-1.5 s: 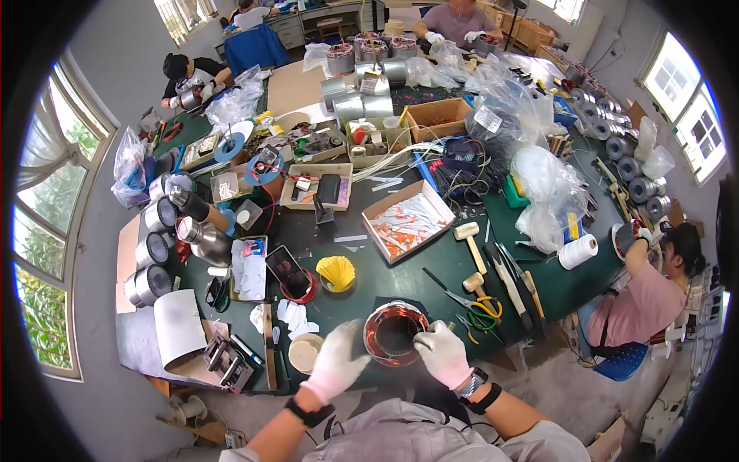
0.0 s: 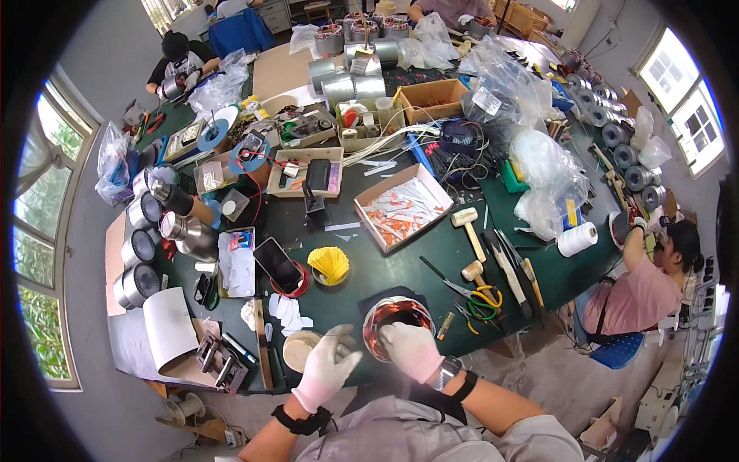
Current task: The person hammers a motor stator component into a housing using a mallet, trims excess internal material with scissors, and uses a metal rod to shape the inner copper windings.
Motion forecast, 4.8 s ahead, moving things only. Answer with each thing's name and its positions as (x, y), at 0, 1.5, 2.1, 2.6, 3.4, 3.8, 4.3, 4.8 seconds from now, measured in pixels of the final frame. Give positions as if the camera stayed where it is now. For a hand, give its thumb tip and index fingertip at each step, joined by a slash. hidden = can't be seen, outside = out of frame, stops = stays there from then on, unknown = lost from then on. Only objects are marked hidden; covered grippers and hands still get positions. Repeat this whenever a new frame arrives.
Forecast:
brown wooden mallet: (483, 289) (483, 289) (483, 289) (483, 289) (483, 289) (527, 272) (455, 293) (428, 361)
left hand: (356, 358)/(350, 331) (296, 345)/(306, 346) (373, 314)/(367, 292) (311, 310)/(323, 316) (366, 375)/(345, 344) (383, 365)/(365, 324) (391, 368)/(363, 329) (400, 369)/(371, 332)
right hand: (386, 339)/(385, 336) (518, 371)/(518, 372) (433, 385)/(429, 377) (427, 331)/(434, 314) (510, 309)/(511, 298) (533, 323)/(531, 316) (487, 357)/(495, 349) (471, 393)/(483, 387)

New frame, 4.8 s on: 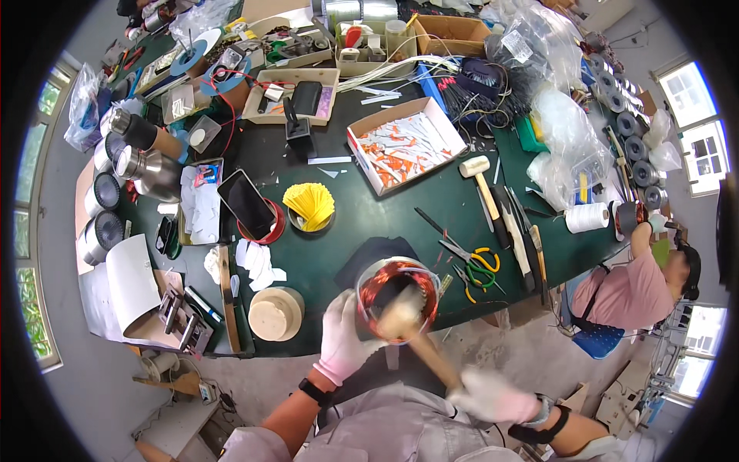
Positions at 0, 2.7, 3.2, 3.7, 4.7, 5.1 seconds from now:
motor stator with copper windings: (396, 297) (394, 291) (382, 293) (388, 291) (382, 297) (376, 299)
brown wooden mallet: (425, 344) (433, 333) (530, 235) (417, 337) (402, 347) (431, 314)
left hand: (384, 341)/(352, 297) (394, 331)/(349, 287) (377, 335)/(338, 291) (390, 336)/(345, 291) (379, 337)/(341, 294) (370, 351)/(338, 300)
right hand: (469, 381)/(482, 373) (447, 391)/(469, 386) (504, 325)/(506, 321) (435, 392)/(453, 383) (436, 383)/(447, 377) (441, 377)/(452, 373)

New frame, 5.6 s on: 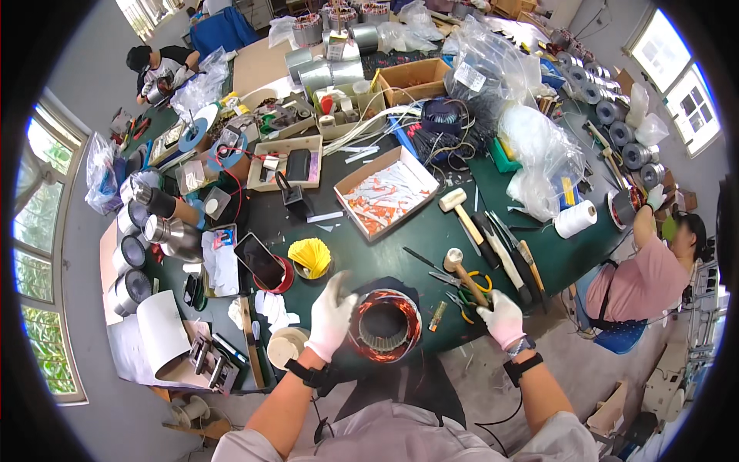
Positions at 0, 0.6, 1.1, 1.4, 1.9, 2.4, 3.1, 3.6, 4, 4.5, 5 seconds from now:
motor stator with copper windings: (386, 325) (377, 321) (380, 324) (380, 324) (380, 324) (380, 324) (382, 313) (386, 315) (390, 302) (397, 312) (397, 312)
beige stepped cylindrical plug: (288, 348) (288, 348) (288, 348) (290, 349) (314, 387) (378, 330) (388, 319) (389, 326) stops
flat black and white bar: (503, 258) (503, 258) (503, 258) (503, 258) (503, 258) (503, 258) (503, 258) (503, 258) (503, 258) (496, 249) (490, 268)
left hand: (355, 299)/(346, 276) (363, 296)/(364, 286) (206, 346)/(202, 335) (304, 370)/(273, 336) (321, 411)/(286, 382) (387, 358)/(366, 323) (387, 338)/(381, 326) (309, 377)/(308, 375) (399, 339)/(402, 310) (321, 284)/(331, 320) (268, 325)/(250, 300)
right hand: (479, 310)/(491, 299) (384, 306)/(408, 267) (517, 235)/(504, 245) (513, 273)/(510, 265) (446, 319)/(439, 330) (448, 323)/(439, 332) (392, 345)/(390, 306) (423, 305)/(412, 308) (367, 328)/(359, 315) (507, 283)/(516, 272) (491, 317)/(501, 304)

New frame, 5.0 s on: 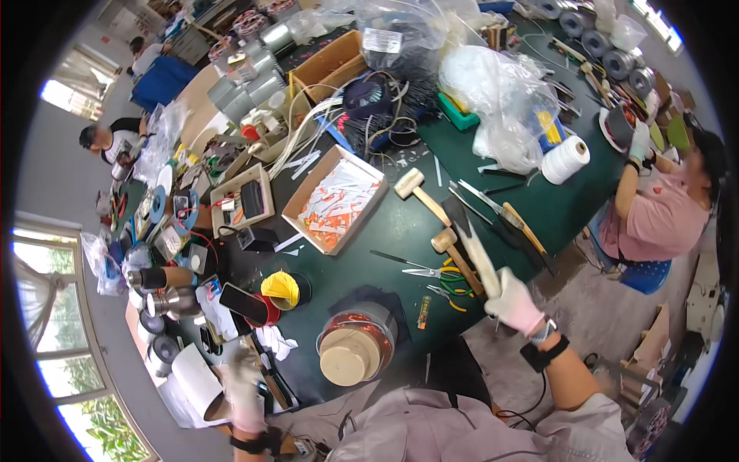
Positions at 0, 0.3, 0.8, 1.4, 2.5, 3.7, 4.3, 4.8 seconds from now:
motor stator with copper windings: (361, 335) (371, 334) (376, 337) (382, 336) (374, 329) (361, 332) stops
beige stepped cylindrical plug: (349, 356) (358, 352) (367, 352) (374, 349) (368, 339) (354, 343) (353, 347) (358, 352)
flat black and white bar: (475, 251) (425, 292) (398, 330) (396, 321) (396, 326) (387, 329) (389, 329) (395, 328)
left hand: (257, 364)/(241, 345) (371, 375)/(369, 336) (362, 364)/(352, 340) (367, 358)/(359, 337) (359, 344)/(353, 328) (348, 352)/(339, 334) (345, 361)/(337, 338) (357, 363)/(352, 344)
right hand: (489, 302)/(499, 284) (439, 348)/(444, 327) (411, 368)/(422, 356) (409, 361)/(420, 344) (393, 369)/(403, 359) (389, 369)/(402, 358) (389, 370)/(401, 361) (397, 369)/(410, 357)

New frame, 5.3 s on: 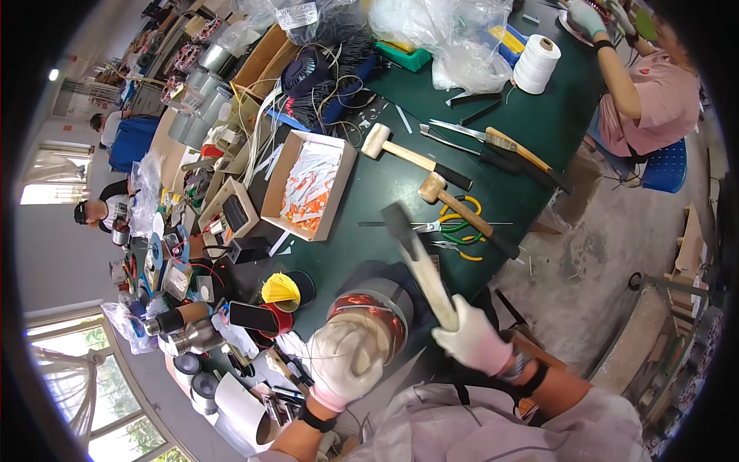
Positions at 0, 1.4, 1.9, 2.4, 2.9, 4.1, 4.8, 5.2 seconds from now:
beige stepped cylindrical plug: (357, 340) (271, 394) (320, 378) stops
flat black and white bar: (424, 270) (427, 335) (426, 268) (441, 212) (444, 231) stops
left hand: (375, 357)/(364, 334) (292, 408)/(245, 396) (346, 387)/(312, 375) (381, 337)/(333, 299) (361, 272)/(373, 281) (199, 366)/(214, 362) (371, 403)/(367, 399) (381, 402)/(374, 395)
right hand: (434, 332)/(445, 318) (465, 346)/(471, 334) (452, 322)/(459, 301) (468, 253)/(477, 239) (415, 318)/(414, 287) (513, 285)/(518, 291) (493, 321)/(495, 317) (472, 302)/(469, 296)

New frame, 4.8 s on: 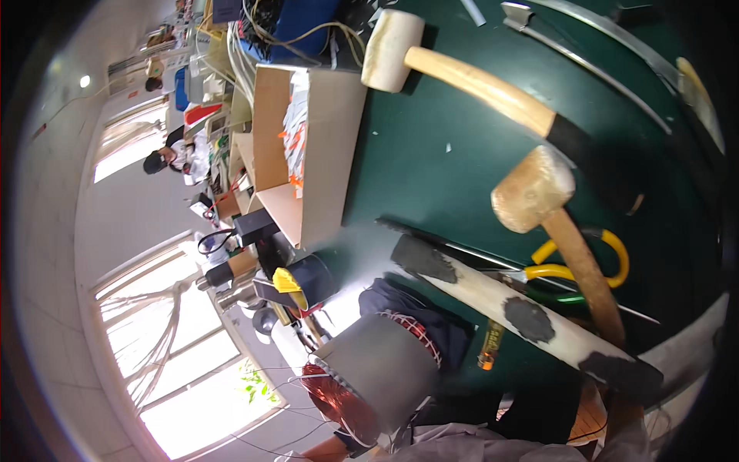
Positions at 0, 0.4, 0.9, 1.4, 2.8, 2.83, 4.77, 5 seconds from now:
motor stator with copper windings: (372, 375) (372, 375) (372, 375) (362, 373) (366, 348) (365, 347) stops
small yellow-handled snips: (549, 329) (549, 329) (549, 329) (549, 329) (433, 405) (429, 405) hidden hidden
left hand: (387, 407)/(390, 396) (402, 404)/(403, 388) (428, 359)/(418, 362) (393, 424)/(353, 433) (392, 403)/(358, 403) (392, 402)/(359, 403) (354, 413)/(358, 404) (343, 407)/(352, 398)
right hand: (580, 323)/(584, 315) (564, 297)/(565, 284) (622, 263)/(617, 248) (556, 384)/(559, 362) (456, 404)/(468, 410) (457, 405)/(465, 410) (398, 428)/(404, 421) (396, 426)/(406, 415)

